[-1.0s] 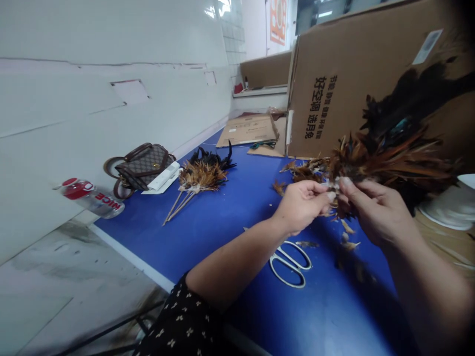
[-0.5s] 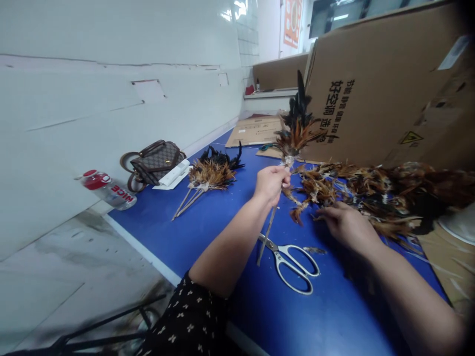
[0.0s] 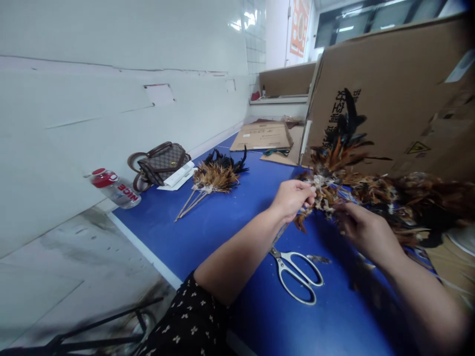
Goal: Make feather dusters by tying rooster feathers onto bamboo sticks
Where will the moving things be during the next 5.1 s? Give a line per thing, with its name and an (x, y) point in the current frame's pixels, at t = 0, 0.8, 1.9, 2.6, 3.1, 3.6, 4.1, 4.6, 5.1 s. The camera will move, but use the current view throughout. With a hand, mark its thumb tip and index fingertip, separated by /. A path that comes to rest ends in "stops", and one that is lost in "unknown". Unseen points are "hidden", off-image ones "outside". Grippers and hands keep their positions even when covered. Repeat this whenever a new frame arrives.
black and brown feather duster on a bamboo stick: (327, 168) (340, 169) (362, 183) (357, 186) (354, 186) (318, 152) (332, 155) (349, 162) (356, 171)
left hand: (319, 189)/(314, 191) (332, 193)/(323, 192) (353, 207)/(339, 206) (349, 209)/(337, 209) (339, 212)/(335, 212) (315, 178)/(310, 182) (330, 179)/(319, 185) (349, 187)/(330, 191) (351, 198)/(335, 196)
right hand: (338, 213)/(334, 210) (357, 203)/(356, 197) (349, 203)/(352, 213) (346, 205)/(347, 208) (344, 205)/(346, 207) (338, 226)/(349, 235) unknown

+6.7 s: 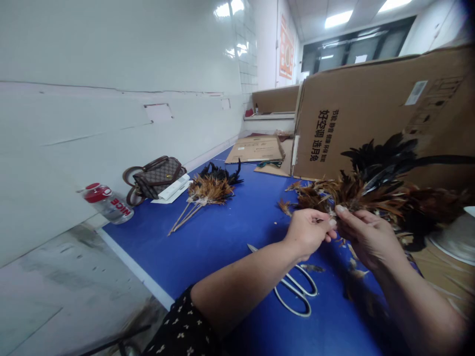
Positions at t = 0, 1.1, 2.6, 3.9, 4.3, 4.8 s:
black and brown feather duster on a bamboo stick: (355, 198) (285, 163) (319, 186) (284, 161) (294, 167) (314, 179)
left hand: (337, 222)/(334, 222) (284, 187)/(287, 188) (319, 212)/(319, 215) (283, 178)/(286, 188) (294, 181)/(294, 194) (310, 193)/(307, 205)

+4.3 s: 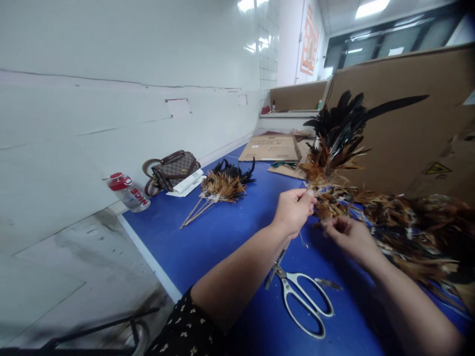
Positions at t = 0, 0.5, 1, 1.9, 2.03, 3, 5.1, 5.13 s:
black and brown feather duster on a bamboo stick: (319, 172) (343, 188) (355, 189) (321, 174) (321, 174) (331, 182) (326, 183) (326, 183)
left hand: (318, 188)/(317, 202) (337, 204)/(332, 216) (344, 214)/(339, 228) (316, 196)/(316, 207) (315, 197)/(318, 206) (324, 204)/(325, 214) (324, 205)/(327, 211) (325, 206)/(328, 212)
right hand: (324, 225)/(326, 230) (341, 206)/(345, 216) (343, 210)/(350, 217) (348, 235)/(353, 237) (354, 237)/(355, 237) (368, 221)/(357, 215) unknown

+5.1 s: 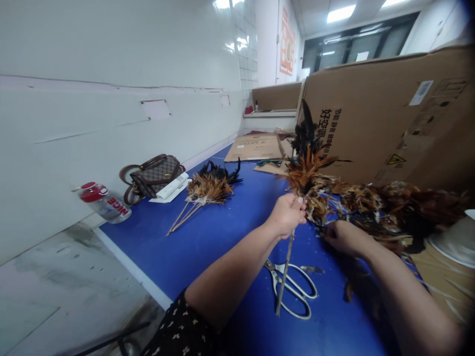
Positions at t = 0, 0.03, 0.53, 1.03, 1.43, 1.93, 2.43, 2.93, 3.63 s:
black and brown feather duster on a bamboo stick: (303, 178) (303, 178) (326, 194) (331, 190) (327, 190) (326, 193) (330, 189) (324, 193) (328, 192)
left hand: (302, 198)/(305, 203) (303, 199)/(306, 204) (314, 216)/(314, 222) (318, 223)/(317, 226) (316, 225)/(323, 226) (314, 221)/(317, 226) (317, 219)/(320, 228) (320, 217)/(326, 228) (316, 223)/(323, 228)

